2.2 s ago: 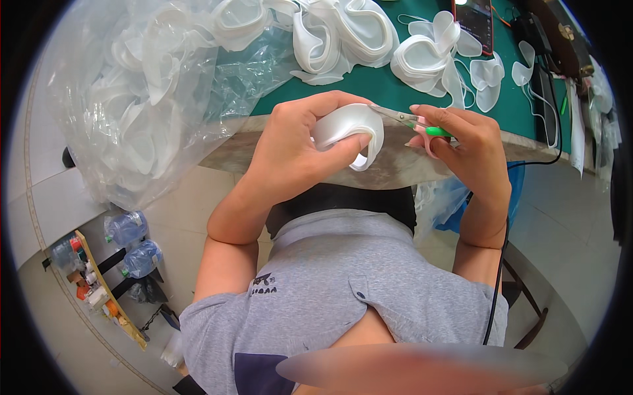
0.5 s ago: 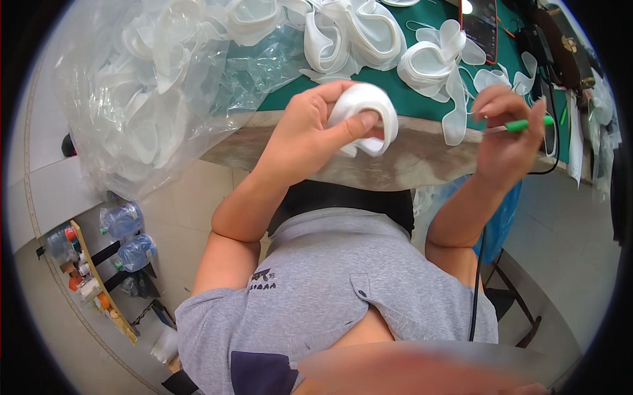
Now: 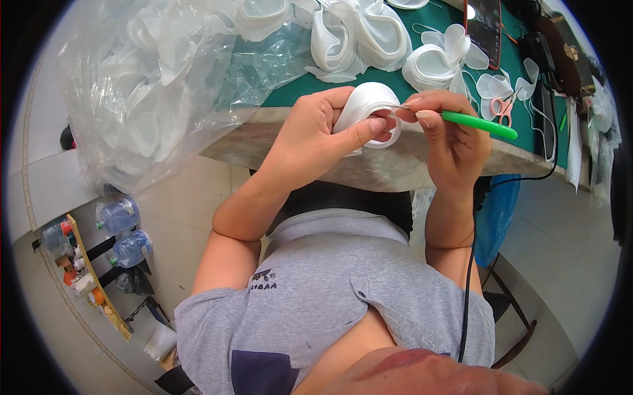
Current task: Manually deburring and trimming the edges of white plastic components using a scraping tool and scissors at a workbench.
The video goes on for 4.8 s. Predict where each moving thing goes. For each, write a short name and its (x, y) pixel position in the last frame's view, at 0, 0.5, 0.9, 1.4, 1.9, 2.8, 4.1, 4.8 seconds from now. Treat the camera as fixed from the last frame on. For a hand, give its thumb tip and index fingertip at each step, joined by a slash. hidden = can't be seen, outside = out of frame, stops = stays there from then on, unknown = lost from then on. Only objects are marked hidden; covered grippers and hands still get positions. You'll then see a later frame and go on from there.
green-handled scraping tool: (465, 120) (448, 146) (472, 153) (467, 119) (452, 138) (542, 122) (483, 131) (447, 134)
white plastic goggle frame: (369, 111) (376, 111) (361, 120) (370, 106) (369, 106) (315, 77) (363, 93) (356, 95)
left hand: (387, 126)/(388, 112) (390, 126)/(393, 111) (379, 126)/(391, 117) (361, 99)/(389, 126) (362, 101)/(386, 130) (259, 70)/(301, 53) (309, 68)/(341, 44) (285, 69)/(327, 46)
right hand: (416, 113)/(416, 103) (409, 111)/(413, 100) (431, 122)/(428, 106) (425, 111)/(411, 100) (410, 109)/(405, 96) (531, 97)/(530, 97) (462, 86)/(462, 76) (420, 114)/(420, 98)

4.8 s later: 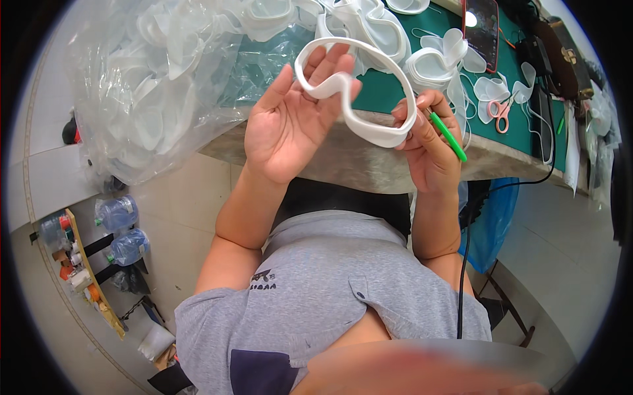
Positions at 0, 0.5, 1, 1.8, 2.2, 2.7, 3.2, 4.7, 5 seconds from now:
green-handled scraping tool: (443, 131) (416, 168) (443, 162) (392, 162) (401, 148) (412, 138) (400, 172) (390, 160) (384, 175)
white plastic goggle frame: (356, 93) (369, 95) (353, 117) (340, 128) (337, 131) (328, 141) (330, 145) (322, 147) (318, 153)
left hand: (289, 67)/(329, 46) (330, 93)/(356, 92) (327, 85)/(355, 90) (347, 86)/(361, 95) (343, 90)/(361, 96) (351, 108)/(369, 118) (345, 99)/(362, 113) (351, 106)/(358, 117) (352, 108)/(353, 116)
right hand: (417, 112)/(417, 97) (383, 135)/(401, 134) (424, 129)/(427, 120) (374, 131)/(356, 101) (376, 120)/(369, 96) (377, 117)/(376, 96) (377, 134)/(362, 109) (363, 140)/(353, 109) (353, 146)/(341, 117)

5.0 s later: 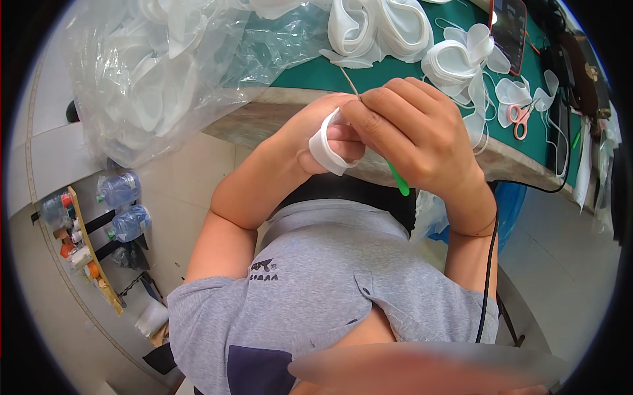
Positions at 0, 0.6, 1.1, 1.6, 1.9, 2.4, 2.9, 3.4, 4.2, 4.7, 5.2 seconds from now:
green-handled scraping tool: (396, 175) (396, 182) (473, 137) (490, 147) (448, 161) (440, 145) (469, 203) (459, 238) (454, 233) (424, 229) (454, 118)
white plastic goggle frame: (326, 143) (338, 146) (357, 133) (355, 131) (346, 117) (360, 109) (378, 140) (376, 164) (454, 211) hidden hidden
left hand: (366, 97)/(368, 106) (372, 100)/(374, 107) (376, 100)/(400, 112) (368, 95)/(397, 106) (352, 81)/(385, 80) (362, 72)/(392, 75) (363, 54)/(380, 92) (365, 65)/(383, 103) (376, 83)/(373, 71) (359, 71)/(352, 66) (400, 91)/(402, 76)
right hand: (365, 139)/(354, 107) (366, 143)/(352, 112) (425, 108)/(444, 93) (472, 105)/(476, 104) (415, 122)/(423, 117) (396, 133)/(430, 118) (429, 173)/(462, 169) (413, 213)/(460, 208) (445, 223)/(454, 225) (414, 194)/(427, 214) (450, 77)/(471, 98)

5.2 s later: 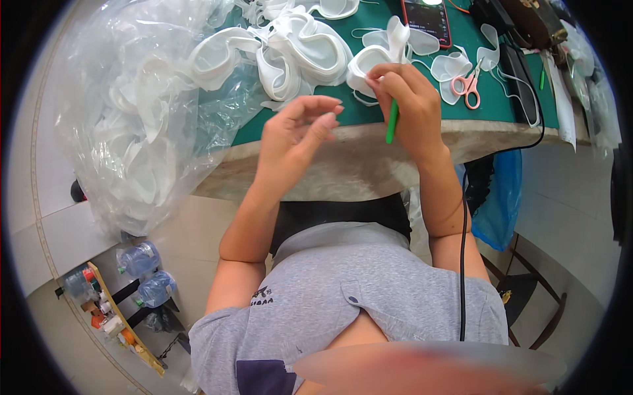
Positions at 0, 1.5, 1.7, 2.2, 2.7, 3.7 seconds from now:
green-handled scraping tool: (393, 118) (387, 98) (386, 98) (419, 99) (461, 91) (368, 112)
white plastic goggle frame: (371, 67) (327, 78) (326, 79) (333, 74) (334, 75) (322, 82)
left hand: (331, 116)/(334, 101) (309, 74)/(315, 71) (310, 74)/(315, 72) (303, 71)/(310, 71) (295, 71)/(305, 72) (297, 68)/(321, 64)
right hand: (376, 82)/(400, 93) (335, 88)/(372, 88) (335, 88)/(372, 88) (364, 83)/(398, 88) (415, 57)/(444, 73) (336, 90)/(353, 83)

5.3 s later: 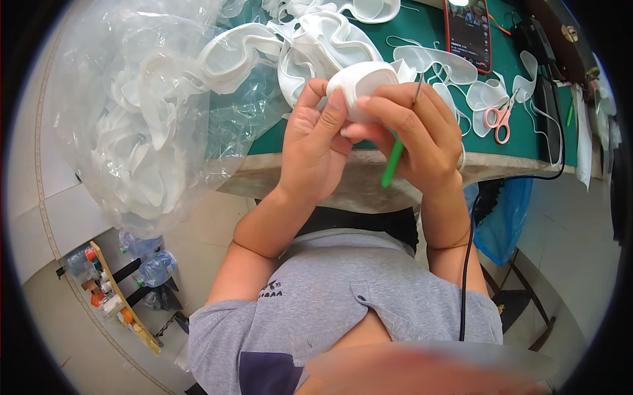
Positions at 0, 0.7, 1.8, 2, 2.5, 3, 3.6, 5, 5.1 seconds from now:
green-handled scraping tool: (396, 155) (541, 144) (421, 154) (418, 160) (494, 163) (499, 116) (528, 131) (484, 158) (471, 144)
white plastic goggle frame: (366, 87) (335, 72) (346, 104) (346, 104) (349, 103) (380, 153) (356, 140) (326, 106) (324, 102)
translucent lens-shaped plastic scrap: hidden hidden hidden hidden (411, 83) (398, 82) (429, 94) stops
left hand: (332, 93)/(342, 87) (259, 96)/(276, 72) (323, 116)/(329, 92) (325, 117)/(329, 94) (314, 124)/(308, 105) (333, 114)/(378, 134) (320, 127)/(354, 121) (272, 87)/(305, 51) (268, 87)/(304, 51)
right hand: (365, 114)/(370, 97) (556, 100)/(540, 94) (365, 140)/(376, 127) (365, 141)/(374, 129) (465, 100)/(477, 97) (483, 102)/(466, 81) (521, 96)/(511, 96) (462, 121)/(452, 115) (445, 106)/(438, 99)

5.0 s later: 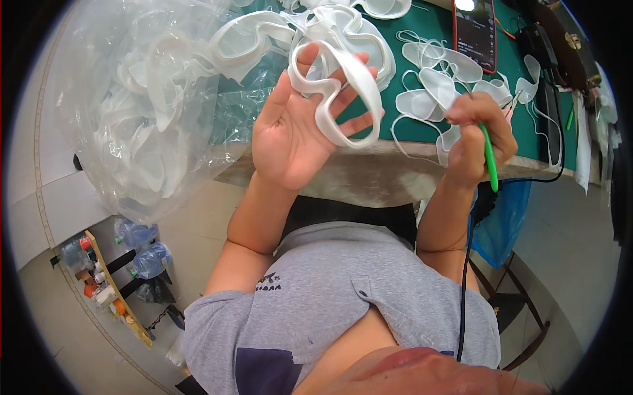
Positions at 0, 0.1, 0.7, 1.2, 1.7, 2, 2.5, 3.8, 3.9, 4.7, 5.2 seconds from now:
green-handled scraping tool: (489, 150) (475, 138) (471, 145) (472, 201) (443, 243) (447, 243) (440, 230) (506, 120) (509, 132) (488, 132) (448, 118)
pink scissors: (509, 113) (509, 113) (509, 113) (509, 113) (509, 113) (509, 113) (509, 113) (478, 91) (475, 90) (475, 87) (474, 84)
white plastic goggle frame: (336, 94) (335, 89) (339, 98) (405, 145) (420, 229) hidden hidden hidden hidden hidden hidden
white plastic goggle frame: (371, 7) (371, 7) (371, 7) (371, 7) (371, 7) (371, 7) (371, 7) (371, 7) outside outside (360, 43)
left hand: (284, 72)/(319, 39) (281, 72)/(318, 40) (262, 85)/(326, 49) (394, 195)/(399, 147) (388, 192)/(391, 190) (388, 183)/(390, 180) (440, 117)/(463, 87) (389, 86)/(419, 56) (384, 43)/(402, 21) outside (314, 54)/(331, 39)
right hand: (468, 114)/(458, 108) (451, 100)/(445, 94) (447, 98)/(448, 89) (441, 178)/(458, 176) (440, 235)/(445, 231) (446, 235)/(450, 232) (441, 200)/(448, 200) (485, 85)/(494, 89) (490, 102)/(504, 107) (466, 77)/(465, 57) (397, 72)/(377, 60)

